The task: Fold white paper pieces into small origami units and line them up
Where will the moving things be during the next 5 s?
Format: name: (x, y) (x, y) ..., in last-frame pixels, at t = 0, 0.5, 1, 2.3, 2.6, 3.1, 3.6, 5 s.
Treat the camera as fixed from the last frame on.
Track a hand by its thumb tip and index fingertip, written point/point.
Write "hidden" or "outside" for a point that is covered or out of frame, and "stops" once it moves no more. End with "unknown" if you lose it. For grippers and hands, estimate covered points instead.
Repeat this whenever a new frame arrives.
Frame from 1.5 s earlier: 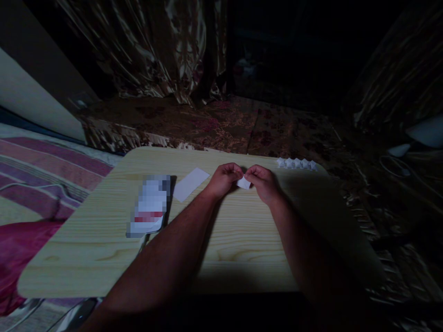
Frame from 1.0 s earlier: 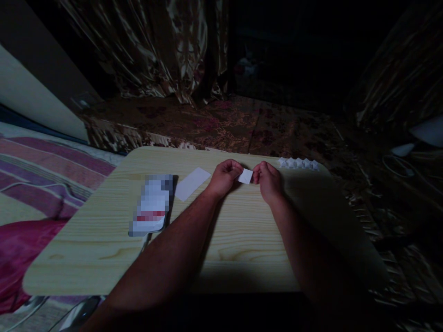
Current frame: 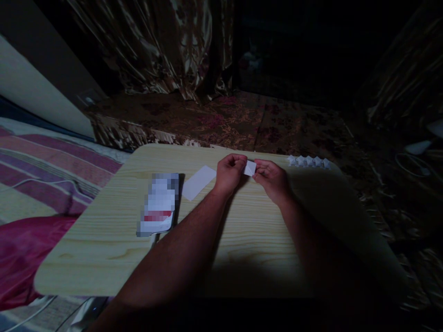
white folded origami paper: (250, 168) (251, 171) (257, 171) (254, 167) (254, 167) (257, 169) (259, 169) (254, 175)
left hand: (247, 159)/(246, 159) (250, 161)/(249, 161) (254, 166)/(253, 166) (254, 168)/(252, 162) (254, 168)/(252, 163) (253, 170)/(253, 167) (256, 171)/(257, 165) (255, 171)/(255, 172)
right hand: (253, 175)/(255, 161) (255, 171)/(255, 163) (263, 164)/(262, 171) (251, 174)/(258, 164) (255, 171)/(259, 163) (260, 169)/(258, 164) (264, 169)/(260, 168) (259, 172)/(260, 174)

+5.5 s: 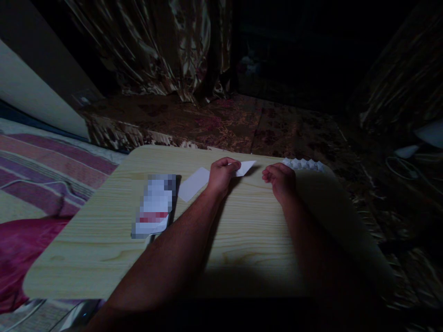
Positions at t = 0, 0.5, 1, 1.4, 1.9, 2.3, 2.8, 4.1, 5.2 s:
white folded origami paper: (244, 168) (250, 163) (246, 167) (245, 170) (245, 170) (248, 169) (255, 174) (256, 175) (254, 178)
left hand: (243, 165)/(240, 166) (249, 167)/(245, 169) (251, 170)/(246, 164) (249, 169)/(243, 160) (249, 169)/(243, 161) (251, 171)/(244, 161) (252, 175)/(250, 165) (253, 174)/(252, 172) (255, 176)/(253, 171)
right hand: (266, 168)/(266, 171) (252, 177)/(253, 176) (253, 177)/(254, 176) (250, 179)/(254, 171) (253, 174)/(253, 168) (259, 168)/(256, 171) (261, 169)/(265, 168) (260, 173)/(256, 170) (260, 170)/(258, 172)

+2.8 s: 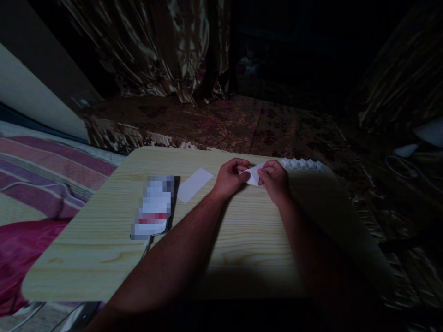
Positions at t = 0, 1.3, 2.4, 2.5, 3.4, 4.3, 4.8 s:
white folded origami paper: (254, 174) (255, 175) (253, 178) (251, 183) stops
left hand: (250, 175)/(249, 165) (251, 174)/(251, 172) (254, 176)/(251, 171) (255, 177)/(253, 176) (253, 171)/(247, 174) stops
right hand: (259, 169)/(263, 169) (259, 173)/(255, 170) (259, 170)/(257, 172) (258, 171)/(257, 174) (252, 174)/(253, 177) stops

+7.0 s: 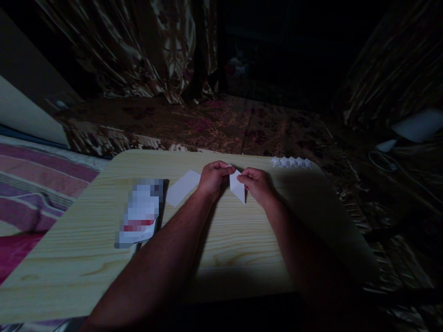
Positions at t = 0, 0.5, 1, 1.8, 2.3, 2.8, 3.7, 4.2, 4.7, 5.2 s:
white folded origami paper: (237, 184) (239, 185) (238, 185) (239, 184) (237, 185) (237, 184) (241, 182) (241, 181) (244, 180) (246, 179)
left hand: (237, 169)/(231, 170) (234, 165)/(231, 170) (237, 169)/(233, 172) (240, 172)/(236, 172) (228, 164)/(228, 165) (234, 169)/(231, 169) (238, 170)/(236, 174) (239, 173)/(237, 178) (242, 173)/(238, 181) (245, 175)/(241, 183)
right hand: (239, 177)/(241, 180) (240, 177)/(243, 180) (240, 177)/(243, 181) (240, 176)/(243, 181) (238, 178)/(241, 182) (239, 178)/(241, 181) (243, 175)/(245, 179) (244, 173)/(247, 178) (246, 172)/(249, 177) (248, 170)/(251, 175)

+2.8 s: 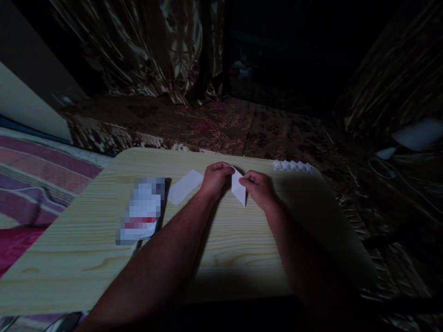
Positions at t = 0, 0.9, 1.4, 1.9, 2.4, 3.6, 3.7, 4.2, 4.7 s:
white folded origami paper: (238, 185) (242, 184) (242, 183) (245, 182) (247, 180) (243, 174) stops
left hand: (235, 171)/(233, 171) (240, 172)/(237, 175) (241, 175)/(238, 179) (244, 175)/(240, 182) (246, 176)/(242, 185) (241, 172)/(239, 172) stops
right hand: (240, 180)/(243, 183) (244, 177)/(247, 181) (246, 175)/(249, 180) (247, 174)/(250, 179) (250, 172)/(253, 177) (248, 171)/(250, 168) (248, 172)/(250, 167) (247, 173)/(245, 169) (246, 173)/(245, 170)

